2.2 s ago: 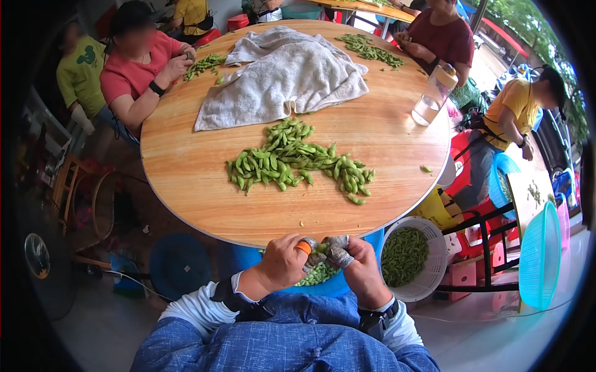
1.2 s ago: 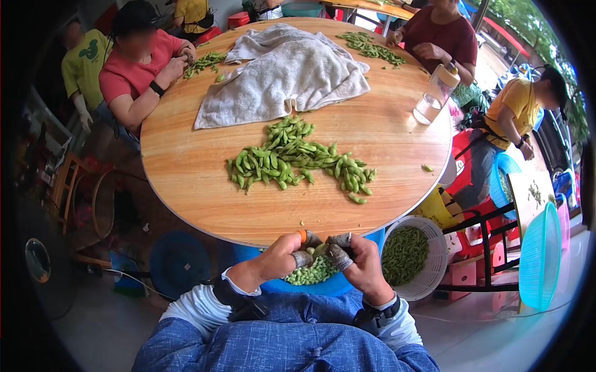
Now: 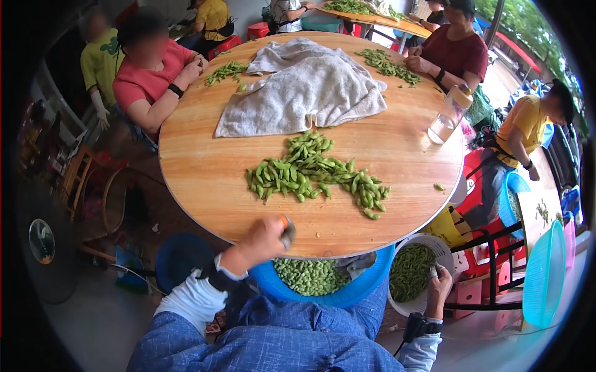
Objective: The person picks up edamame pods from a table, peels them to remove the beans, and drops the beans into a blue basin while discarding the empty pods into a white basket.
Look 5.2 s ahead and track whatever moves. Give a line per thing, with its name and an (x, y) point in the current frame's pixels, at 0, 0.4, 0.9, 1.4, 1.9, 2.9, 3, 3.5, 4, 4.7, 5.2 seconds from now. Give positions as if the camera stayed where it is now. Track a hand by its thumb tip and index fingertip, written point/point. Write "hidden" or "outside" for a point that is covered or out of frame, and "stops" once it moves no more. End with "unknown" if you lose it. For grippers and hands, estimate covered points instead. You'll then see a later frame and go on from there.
green edamame pod: (325, 190) (330, 199) (337, 211) (335, 258) (335, 258) (330, 259) (330, 260) (321, 266) (325, 267) (338, 261) hidden
left hand: (291, 237)/(289, 233) (319, 204)/(324, 196) (335, 214)/(331, 216) (329, 259)/(326, 262) (335, 262)/(332, 261) (330, 271)/(333, 261) (328, 268)/(331, 262) (317, 268)/(330, 265) (320, 272)/(330, 248) (319, 264)/(326, 256) (377, 230)/(384, 218)
right hand: (433, 268)/(433, 265) (432, 273)/(433, 269) (371, 260)/(371, 246) (347, 263)/(339, 258) (341, 260)/(338, 253) (337, 264)/(332, 258) (336, 266)/(330, 260) (335, 266)/(331, 261) (332, 272)/(326, 263) (351, 262)/(348, 255) (431, 272)/(434, 268)

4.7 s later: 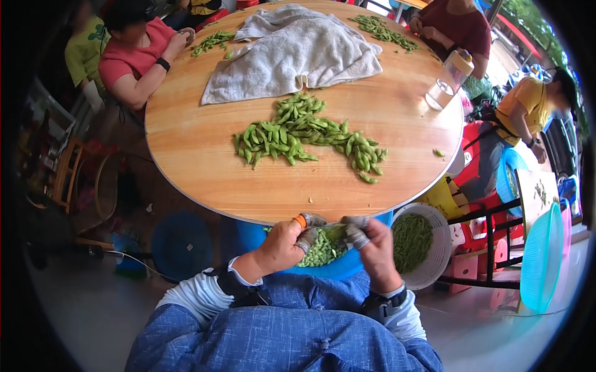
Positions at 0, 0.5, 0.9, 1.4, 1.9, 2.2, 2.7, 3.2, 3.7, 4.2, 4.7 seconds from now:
green edamame pod: (367, 178) (365, 187) (364, 195) (340, 231) (341, 230) (341, 230) (339, 232) (335, 234) (328, 235) (325, 239) (332, 233)
left hand: (313, 232)/(320, 223) (375, 194)/(382, 181) (366, 190)/(367, 182) (331, 232)/(333, 228) (329, 234)/(328, 237) (333, 235)/(330, 238) (338, 237)/(334, 240) (331, 239)/(334, 240) (328, 237)/(329, 239) (317, 243)/(333, 234) (324, 244)/(336, 222)
right hand: (347, 230)/(343, 221) (431, 243)/(434, 239) (393, 232)/(391, 217) (351, 230)/(346, 219) (355, 231)/(343, 228) (355, 233)/(343, 228) (351, 233)/(346, 225) (346, 238)/(338, 229) (335, 241)/(331, 235) (338, 246)/(334, 238) (340, 245)/(334, 233)

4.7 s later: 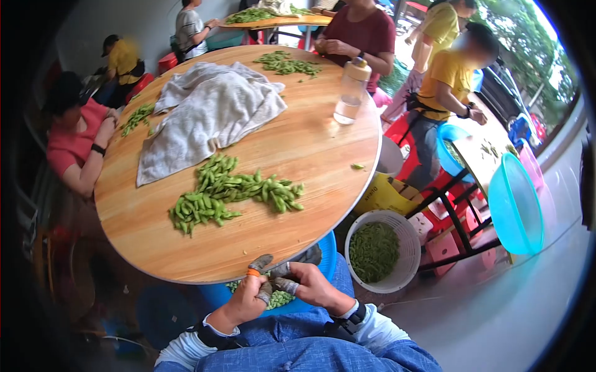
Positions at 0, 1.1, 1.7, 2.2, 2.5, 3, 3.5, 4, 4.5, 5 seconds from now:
green edamame pod: hidden hidden hidden (239, 232) (226, 255) (236, 270) (243, 269) (242, 271) (244, 275) (245, 268)
bunch of edamame pods: (282, 194) (282, 194) (282, 194) (251, 204) (253, 217) stops
left hand: (267, 286)/(271, 264) (268, 294)/(279, 287) (277, 208)/(268, 203) (238, 240)/(238, 241) (222, 259)/(225, 263) (234, 273)/(237, 273) (245, 280)/(235, 265) (233, 270)/(242, 277) (241, 278)/(246, 283) (249, 280)/(247, 271)
right hand: (277, 284)/(270, 275) (290, 291)/(285, 282) (366, 230)/(364, 221) (258, 205)/(259, 203) (244, 250)/(242, 240) (242, 270)/(237, 267) (250, 267)/(245, 261) (251, 272)/(242, 266) (251, 276)/(243, 273) (250, 269)/(244, 264)

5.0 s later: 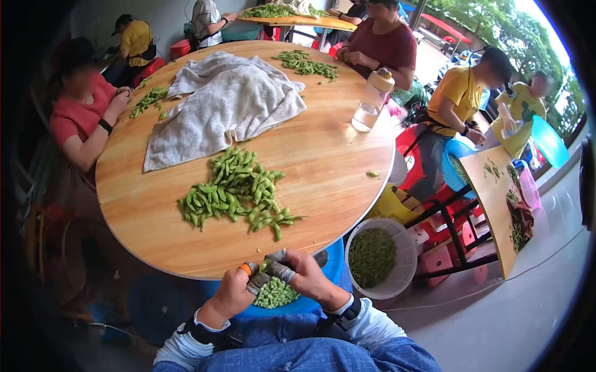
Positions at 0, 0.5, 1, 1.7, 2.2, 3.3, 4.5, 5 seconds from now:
green edamame pod: (277, 232) (277, 232) (277, 232) (277, 232) hidden (283, 270) stops
left hand: (265, 279)/(263, 270) (256, 274)/(263, 278) (261, 276)/(268, 276) (265, 278)/(271, 273) (282, 236)/(270, 235) (275, 282)/(270, 272) (272, 282)/(277, 268) (291, 281)/(289, 273)
right hand: (270, 268)/(263, 263) (274, 274)/(263, 267) (275, 279)/(267, 270) (274, 275)/(268, 270) (369, 250)/(369, 246) (293, 271)/(285, 267) stops

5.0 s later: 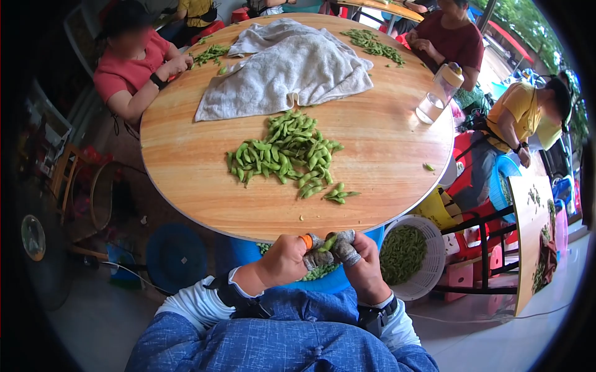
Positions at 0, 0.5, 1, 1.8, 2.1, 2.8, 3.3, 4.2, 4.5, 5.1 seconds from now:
green edamame pod: (314, 191) (314, 191) (314, 191) (317, 205) (319, 210) (323, 232) (324, 236) (320, 238) (319, 239) (309, 247)
left hand: (330, 257)/(330, 248) (316, 235)/(317, 249) (315, 251)/(322, 253) (312, 192)/(307, 193) (315, 214)/(311, 213) (320, 235)/(321, 248) (321, 247)/(320, 255) (322, 248)/(321, 238) (314, 240)/(313, 247) (308, 245)/(317, 249)
right hand: (339, 245)/(331, 239) (334, 250)/(329, 242) (326, 251)/(322, 245) (413, 246)/(414, 239) (354, 240)/(353, 226) (336, 236)/(327, 240) (334, 241)/(325, 239) (330, 243)/(324, 234) (329, 245)/(322, 236) (318, 255)/(317, 248)

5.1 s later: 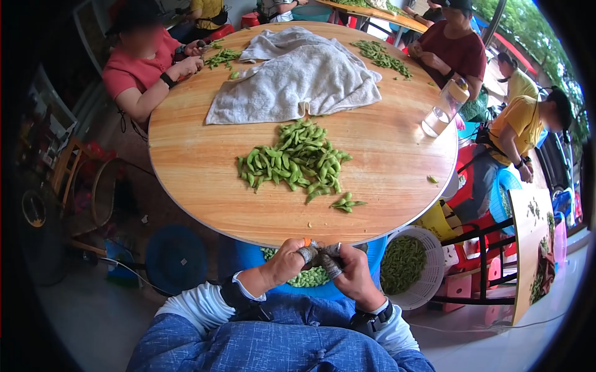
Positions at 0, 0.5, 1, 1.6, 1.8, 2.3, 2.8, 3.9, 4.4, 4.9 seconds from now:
green edamame pod: hidden hidden hidden hidden hidden (309, 222) (328, 236) (335, 245) stops
left hand: (316, 251)/(324, 255) (321, 263)/(331, 256) (320, 259)/(322, 250) (310, 225)/(309, 219) (311, 189)/(305, 183) (312, 209)/(305, 202) (322, 254)/(330, 251) (333, 265)/(333, 255) (315, 263)/(322, 248) (307, 264)/(318, 251)
right hand: (325, 261)/(325, 254) (331, 260)/(326, 255) (331, 261)/(327, 256) (402, 257)/(405, 246) (417, 258)/(418, 252) (340, 234)/(333, 226) (340, 237)/(334, 224) (335, 257)/(326, 248) (344, 262)/(335, 250) (343, 260)/(335, 250)

